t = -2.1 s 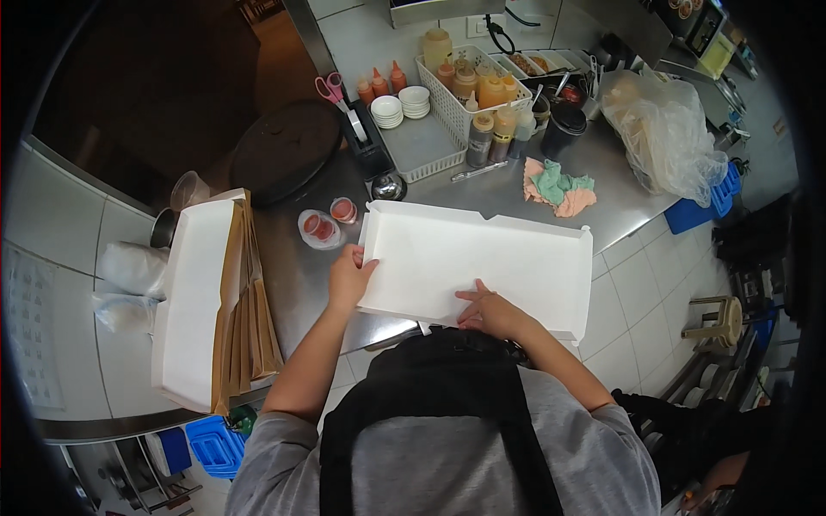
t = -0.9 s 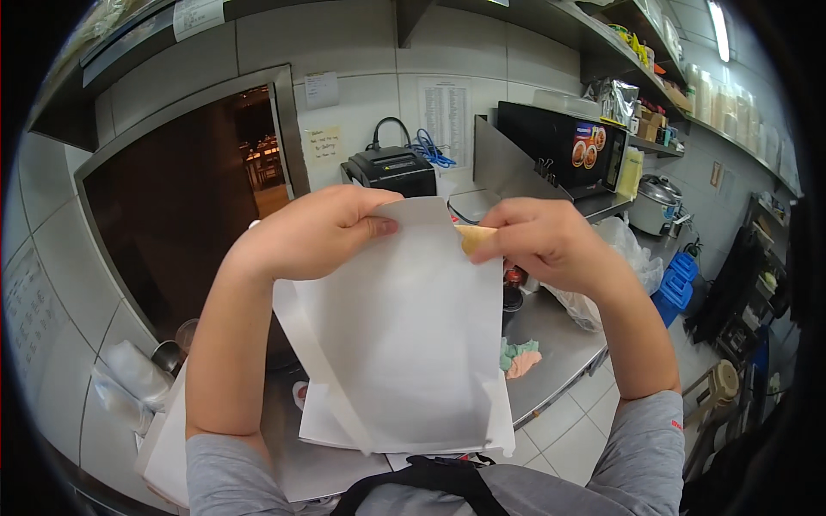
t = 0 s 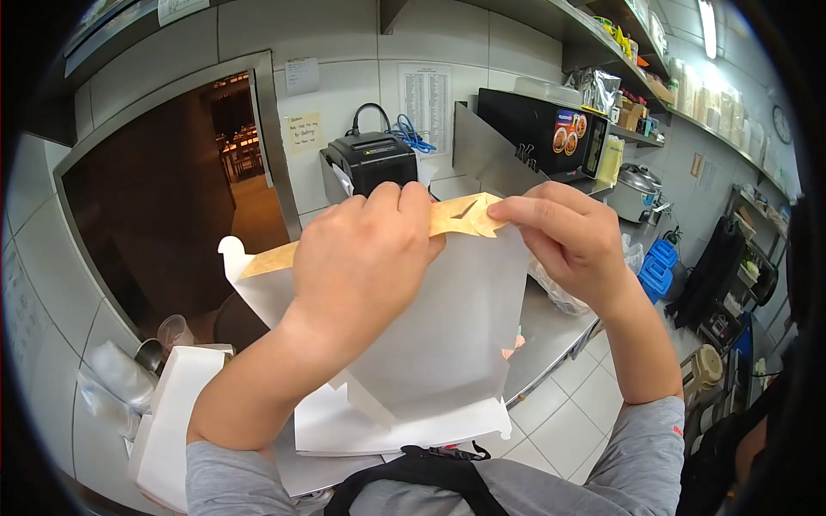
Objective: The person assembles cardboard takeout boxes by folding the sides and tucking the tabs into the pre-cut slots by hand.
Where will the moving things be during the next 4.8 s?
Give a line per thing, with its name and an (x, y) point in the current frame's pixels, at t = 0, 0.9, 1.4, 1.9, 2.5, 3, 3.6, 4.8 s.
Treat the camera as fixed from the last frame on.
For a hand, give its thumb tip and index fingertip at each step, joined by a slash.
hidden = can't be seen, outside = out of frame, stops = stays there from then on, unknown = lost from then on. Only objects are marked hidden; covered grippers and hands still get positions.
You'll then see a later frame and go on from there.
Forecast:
white and tan cardboard takeout box: (419, 316) (468, 314) (465, 345) (475, 356) (477, 355) (472, 356) (472, 359) (474, 363)
left hand: (415, 240)/(400, 223) (411, 253)/(427, 207) (361, 281)/(377, 266) (403, 317)/(422, 282) (407, 326)/(436, 310) (417, 322)/(439, 310) (422, 315)/(442, 310) (423, 324)/(443, 317)
right hand: (515, 230)/(495, 211) (559, 230)/(531, 204) (558, 244)/(539, 236) (486, 286)/(461, 258) (459, 307)/(476, 273) (450, 299)/(477, 263) (454, 294)/(475, 262) (466, 302)/(465, 301)

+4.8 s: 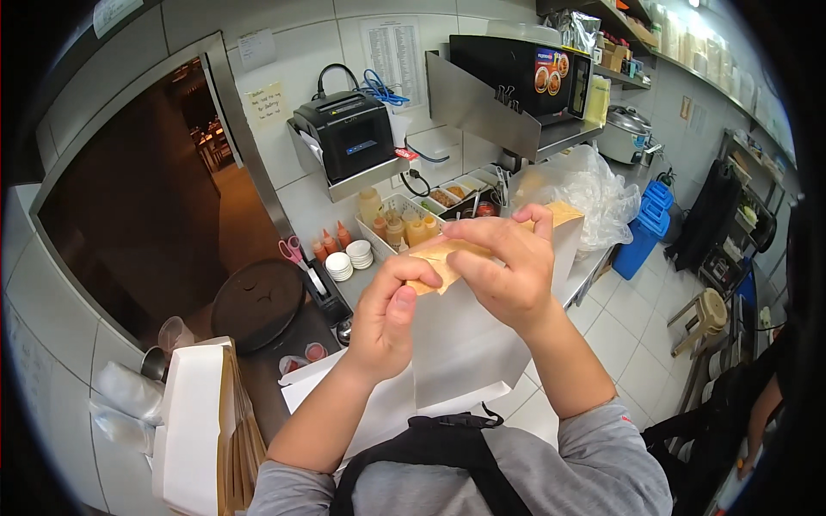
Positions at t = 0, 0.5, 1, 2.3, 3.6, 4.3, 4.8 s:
left hand: (406, 290)/(430, 279) (420, 288)/(439, 274) (422, 281)/(425, 259) (417, 268)/(407, 244) (415, 280)/(424, 276) (419, 279)/(426, 251) (428, 287)/(419, 236)
right hand: (455, 258)/(453, 258) (467, 253)/(462, 248) (460, 249)/(470, 252) (443, 283)/(449, 271) (472, 275)/(464, 255) (463, 266)/(456, 243) (467, 272)/(453, 247)

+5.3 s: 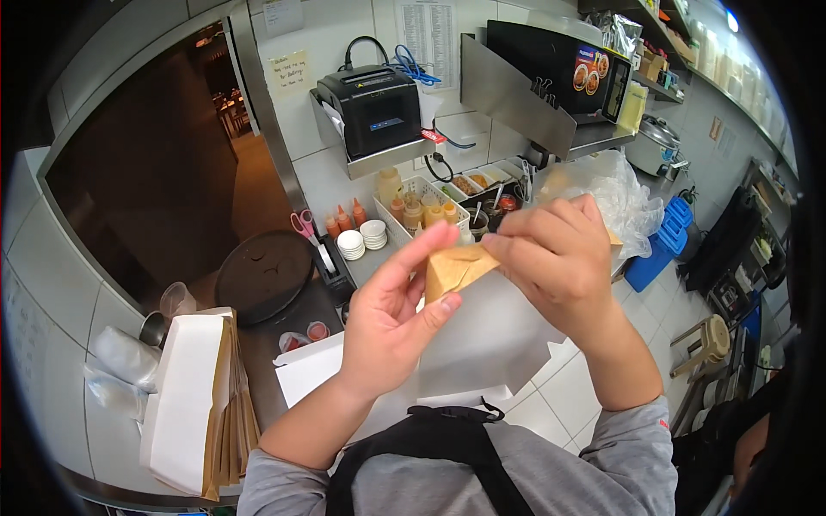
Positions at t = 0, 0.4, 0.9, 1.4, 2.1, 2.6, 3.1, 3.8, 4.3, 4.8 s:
white and tan cardboard takeout box: (480, 329) (518, 268) (436, 334) (435, 362) (462, 354) (462, 360) (468, 368) (467, 367) (474, 372) (475, 373)
left hand: (460, 303)/(431, 219) (329, 297)/(280, 242) (370, 265)/(387, 235) (370, 278)/(394, 265) (417, 302)/(434, 298) (417, 299)/(435, 301) (435, 315)/(446, 305) (439, 352)/(441, 330) (437, 375)/(438, 352) (433, 367)/(432, 345)
right hand: (510, 254)/(500, 236) (691, 156)/(684, 133) (510, 272)/(520, 207) (451, 286)/(444, 278) (457, 309)/(465, 305) (462, 308)/(463, 299) (460, 326)/(464, 322) (471, 332)/(471, 319) (463, 345)/(455, 326) (466, 346)/(454, 326)

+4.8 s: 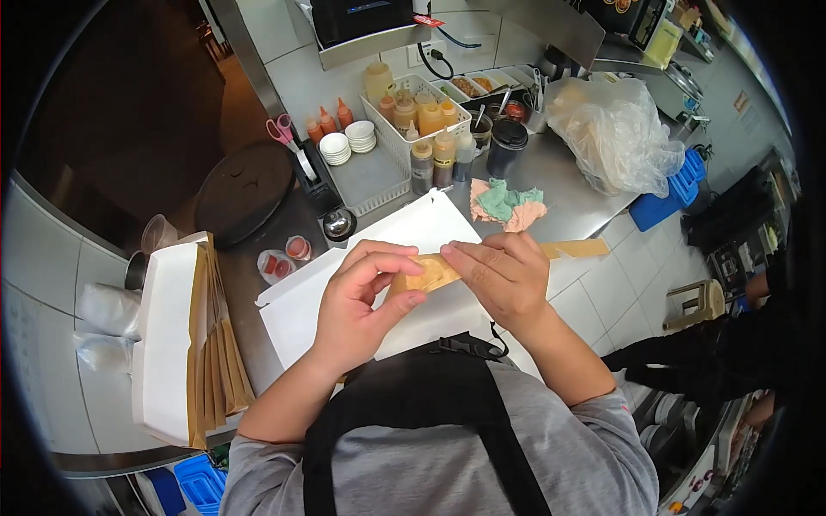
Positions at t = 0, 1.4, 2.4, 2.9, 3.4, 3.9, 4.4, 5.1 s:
white and tan cardboard takeout box: (471, 310) (421, 315) (375, 321) (404, 239) (400, 219) (365, 335) (284, 301) (256, 314)
left hand: (418, 299)/(417, 269) (377, 293)/(374, 272) (308, 291)/(313, 273) (253, 255)/(177, 200) (277, 63)/outside (449, 148)/(540, 92) (455, 162)/(528, 73) (460, 198)/(471, 135)
right hand: (462, 272)/(448, 246) (431, 270)/(399, 236) (360, 264)/(332, 246) (508, 120)/(492, 94) unknown

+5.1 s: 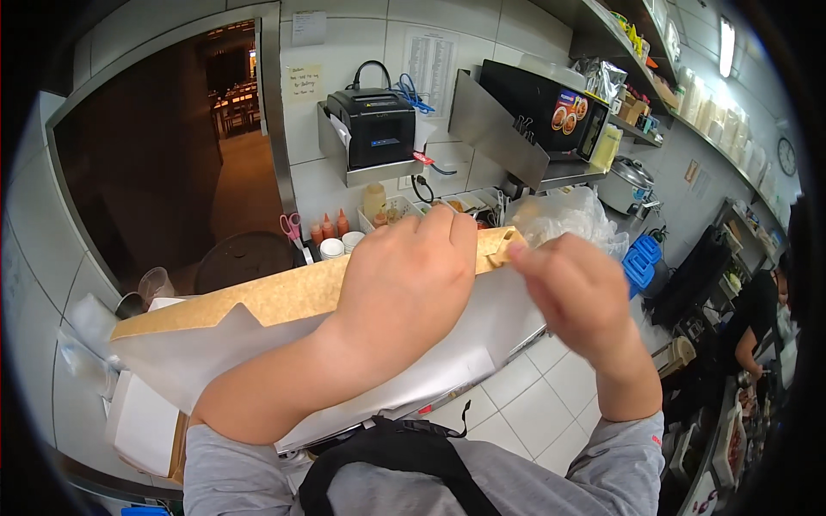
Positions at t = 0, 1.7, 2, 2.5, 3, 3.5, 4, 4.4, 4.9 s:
white and tan cardboard takeout box: (342, 316) (377, 344) (419, 353) (476, 361) (454, 308) (379, 290) (253, 301) (178, 372) (160, 388)
left hand: (449, 268)/(456, 239) (483, 290)/(482, 282) (511, 304)/(521, 276) (525, 283)/(538, 256) (432, 206)/(435, 191) (318, 222)/(309, 194) (168, 309)/(158, 288) (115, 373)/(115, 361) (102, 386)/(102, 377)
right hand: (529, 278)/(512, 247) (526, 314)/(522, 298) (557, 325)/(567, 298) (551, 297)/(556, 260) (538, 327)/(594, 261) (436, 327)/(431, 317) (386, 357)/(381, 324) (396, 418)/(385, 403) (393, 410)/(391, 405)

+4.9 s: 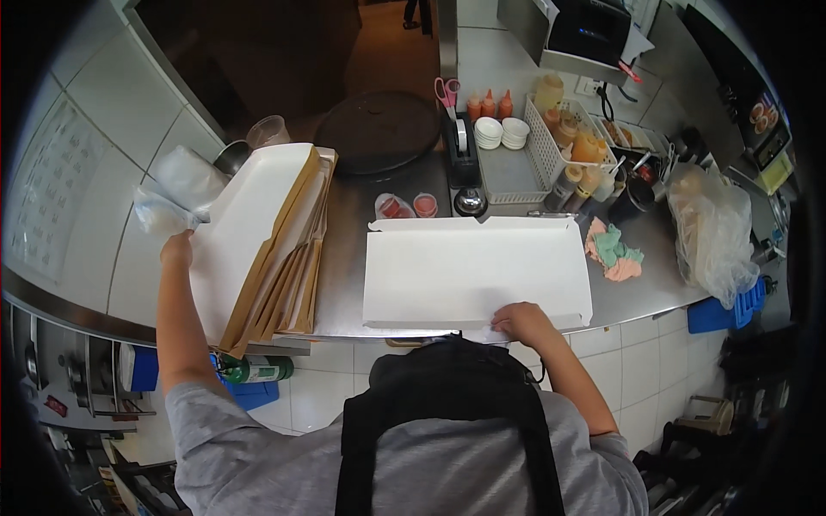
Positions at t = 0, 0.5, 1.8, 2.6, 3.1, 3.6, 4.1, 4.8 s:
white and tan cardboard takeout box: (475, 273) (475, 285) (479, 277) (417, 246) (463, 220) (477, 220) (481, 222) (571, 233)
left hand: (184, 237)/(187, 227) (372, 276)/(353, 258) (405, 256)/(406, 252) (275, 204)/(323, 138) (426, 101)/outside (467, 116)/(450, 69) (450, 104)/(434, 60) (373, 179)/(360, 116)
right hand: (496, 330)/(497, 323) (492, 332)/(493, 326) (508, 326)/(506, 287) (530, 81)/(437, 90) (618, 26)/outside (615, 103)/(574, 43) (637, 112)/(593, 41) (711, 88)/(693, 55)

